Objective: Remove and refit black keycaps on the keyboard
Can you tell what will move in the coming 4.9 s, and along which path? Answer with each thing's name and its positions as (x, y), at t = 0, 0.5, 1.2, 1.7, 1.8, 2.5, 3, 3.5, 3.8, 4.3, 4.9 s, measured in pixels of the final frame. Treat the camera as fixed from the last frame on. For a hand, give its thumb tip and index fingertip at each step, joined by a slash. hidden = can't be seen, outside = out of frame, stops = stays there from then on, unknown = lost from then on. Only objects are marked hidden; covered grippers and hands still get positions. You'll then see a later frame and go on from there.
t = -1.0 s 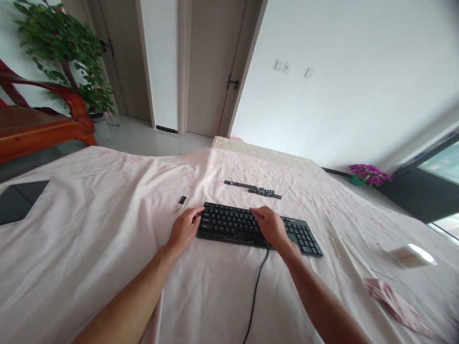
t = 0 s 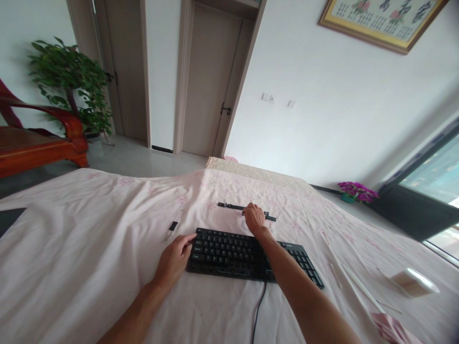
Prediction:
black keycap: hidden (237, 222) (237, 229) (233, 260) (232, 260) hidden hidden hidden hidden hidden hidden
right hand: (246, 212)/(244, 214) (238, 221)/(236, 221) (240, 231)/(236, 228) (235, 264)/(231, 259) (234, 264)/(231, 260) (241, 268)/(229, 261) (240, 265)/(231, 261) (257, 220)/(253, 216) (253, 212)/(249, 214) (247, 217)/(246, 217) (242, 223)/(241, 221)

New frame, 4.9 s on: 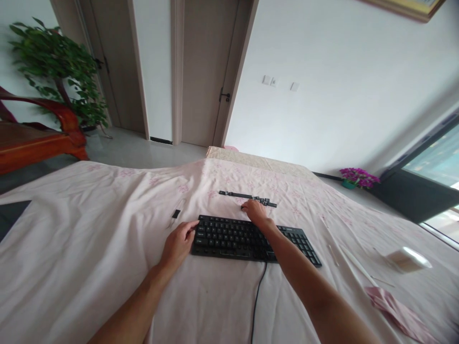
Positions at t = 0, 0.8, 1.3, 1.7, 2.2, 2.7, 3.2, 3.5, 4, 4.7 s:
black keycap: (243, 208) (240, 245) (240, 245) hidden hidden hidden hidden hidden hidden hidden
black keycap: hidden hidden hidden hidden hidden hidden hidden (253, 202) (243, 209) (246, 231)
right hand: (244, 210)/(242, 208) (242, 248)/(238, 243) (242, 248)/(240, 248) (250, 254)/(238, 243) (257, 235)/(248, 229) (266, 207)/(260, 203) (257, 202)/(254, 202) (255, 202)/(253, 203) (244, 210)/(242, 208) (249, 231)/(244, 227)

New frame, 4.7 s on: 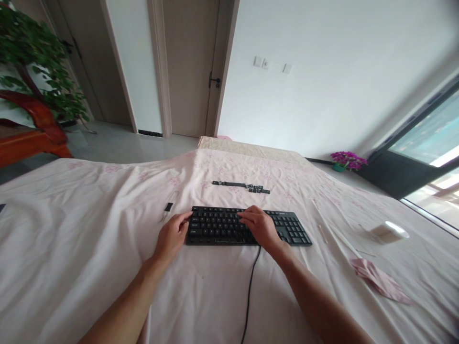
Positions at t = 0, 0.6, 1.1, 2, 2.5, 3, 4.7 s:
black keycap: (240, 218) (240, 232) hidden hidden hidden hidden hidden
right hand: (242, 218)/(237, 214) (241, 235)/(238, 230) (244, 237)/(237, 229) (296, 226)/(294, 216) (302, 223)/(304, 217) (323, 224)/(312, 219) (303, 225)/(305, 215)

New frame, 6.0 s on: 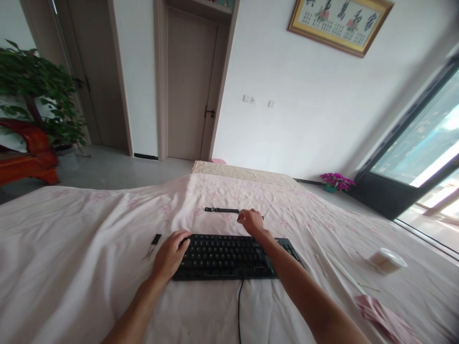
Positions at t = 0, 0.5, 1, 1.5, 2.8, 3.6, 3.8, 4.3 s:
black keycap: (239, 221) (236, 226) (229, 222) (218, 245) (212, 259) (210, 260) (222, 261) (241, 264)
left hand: (187, 239)/(192, 234) (186, 240)/(192, 234) (187, 239)/(192, 234) (187, 240)/(193, 234) (211, 262)/(213, 256) (210, 264)/(212, 258) (199, 253)/(202, 247) (182, 242)/(186, 238)
right hand: (240, 221)/(240, 219) (237, 227)/(234, 225) (230, 224)/(227, 222) (220, 249)/(215, 245) (218, 260)/(213, 269) (213, 260)/(212, 270) unknown

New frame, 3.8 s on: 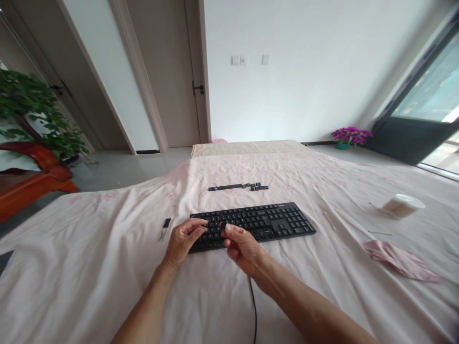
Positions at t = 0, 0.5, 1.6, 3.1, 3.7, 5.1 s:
black keycap: (226, 232) (247, 232) hidden hidden hidden hidden
left hand: (203, 228)/(206, 223) (188, 221)/(192, 218) stops

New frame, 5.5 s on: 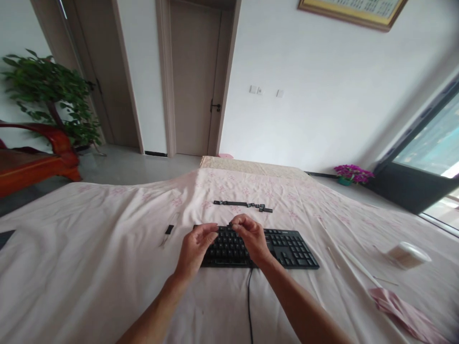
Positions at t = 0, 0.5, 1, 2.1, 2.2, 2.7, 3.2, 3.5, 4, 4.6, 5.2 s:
black keycap: (230, 225) (224, 234) (222, 239) (222, 241) (224, 242) (233, 252) (255, 248) (254, 255) hidden hidden hidden
left hand: (214, 233)/(216, 226) (221, 238)/(219, 233) (219, 242)/(218, 239) (220, 239)/(221, 238) (222, 241)/(222, 241) (231, 250)/(231, 254) (203, 232)/(204, 229) (194, 235)/(196, 230) stops
right hand: (234, 225)/(234, 226) (227, 238)/(228, 238) (226, 243)/(228, 243) (227, 242)/(220, 236) (227, 243)/(221, 238) (234, 254)/(230, 254) (258, 248)/(255, 246) (254, 255)/(252, 253) (253, 257)/(256, 261) (253, 256)/(256, 262) (259, 264)/(253, 266)

